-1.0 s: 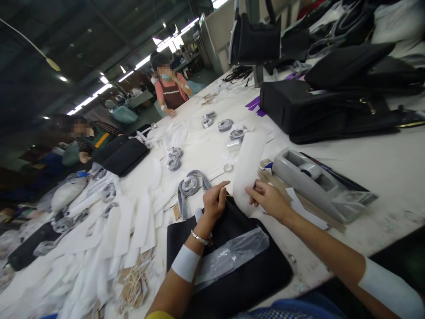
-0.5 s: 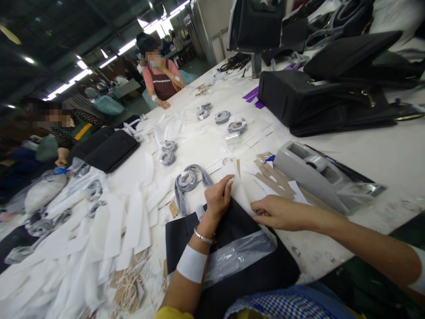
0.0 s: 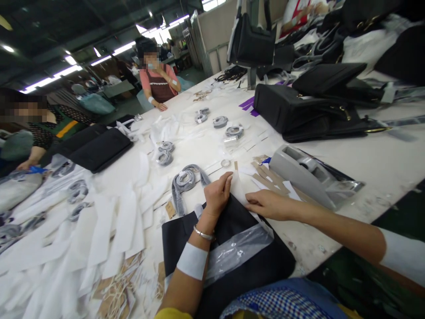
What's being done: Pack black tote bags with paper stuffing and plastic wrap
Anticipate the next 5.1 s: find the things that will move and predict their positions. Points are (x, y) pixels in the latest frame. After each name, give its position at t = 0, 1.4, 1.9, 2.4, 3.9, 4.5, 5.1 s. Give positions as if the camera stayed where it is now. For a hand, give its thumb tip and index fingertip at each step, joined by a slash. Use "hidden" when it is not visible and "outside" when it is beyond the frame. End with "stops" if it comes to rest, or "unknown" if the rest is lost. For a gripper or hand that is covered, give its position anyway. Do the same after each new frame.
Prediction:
black tote bag with plastic band: (227, 253) (198, 220) (222, 243) (227, 253) (226, 251) (226, 251) (224, 256)
white foam sheet: (242, 193) (239, 193) (252, 208) (253, 211) (258, 215) (268, 230) (272, 233)
left hand: (229, 179)/(230, 173) (224, 177)/(229, 174) (226, 178)/(229, 174) (224, 177)/(226, 172) (218, 175)/(221, 171) (239, 185)/(241, 184) (254, 204)/(254, 203)

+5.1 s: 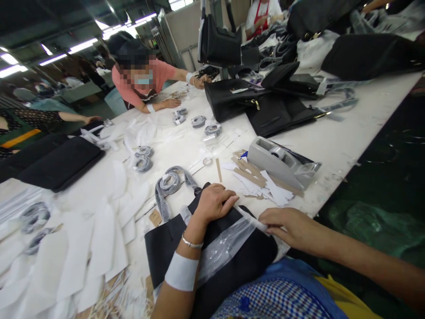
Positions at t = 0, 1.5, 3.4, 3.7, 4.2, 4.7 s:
white foam sheet: hidden hidden hidden (143, 209) (86, 277) (104, 270)
left hand: (235, 196)/(236, 195) (229, 230)/(226, 212) (150, 236)/(151, 216) (116, 247)/(148, 230) (104, 277)/(107, 271) (128, 272)/(127, 273)
right hand: (267, 230)/(262, 234) (248, 245)/(234, 233) unknown

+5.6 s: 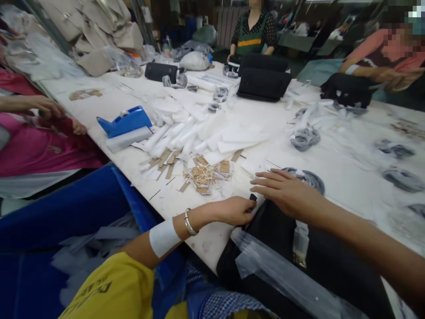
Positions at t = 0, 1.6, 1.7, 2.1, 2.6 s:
black tote bag with plastic band: (302, 261) (317, 268) (316, 263) (312, 263) (319, 263)
white foam sheet: (256, 204) (236, 255) (242, 246) (242, 240) (257, 251)
left hand: (252, 217)/(250, 219) (228, 257)/(231, 258) (219, 258)/(222, 264) (213, 259)/(213, 266) (233, 246)/(238, 245)
right hand: (270, 194)/(255, 193) (249, 242)/(257, 247) unknown

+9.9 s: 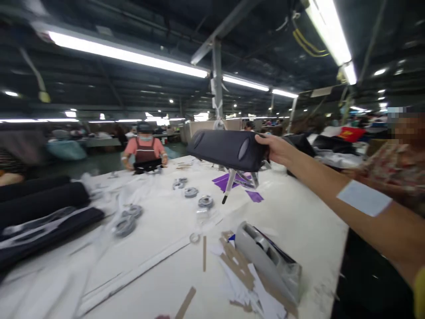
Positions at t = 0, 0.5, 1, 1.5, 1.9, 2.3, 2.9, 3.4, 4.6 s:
black tote bag with gold clasp: (227, 151) (160, 317) outside outside outside outside (163, 279) outside outside
right hand: (254, 138)/(252, 137) (205, 276)/(200, 264) outside/(206, 285) (205, 302)/(204, 292) outside/(196, 313) (133, 308)/(148, 302) outside outside (204, 312)/(203, 294)

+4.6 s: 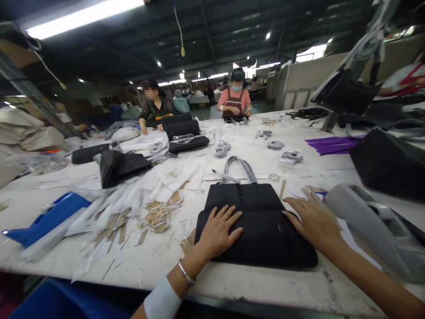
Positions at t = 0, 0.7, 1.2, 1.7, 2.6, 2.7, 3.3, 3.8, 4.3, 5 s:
long translucent plastic wrap strip: hidden hidden (141, 187) (167, 175) (239, 142) (235, 135) (206, 126) (194, 121) (244, 100) (200, 166)
left hand: (243, 230)/(245, 213) (231, 224)/(236, 218) (159, 191)/(158, 186) unknown
right hand: (282, 211)/(281, 205) (206, 188)/(204, 188) (207, 189)/(206, 192) (208, 188)/(206, 192) (227, 169)/(219, 170) (227, 169)/(219, 170) (215, 182)/(209, 188) (209, 186)/(205, 192) (231, 167)/(227, 164) (212, 180)/(205, 188)

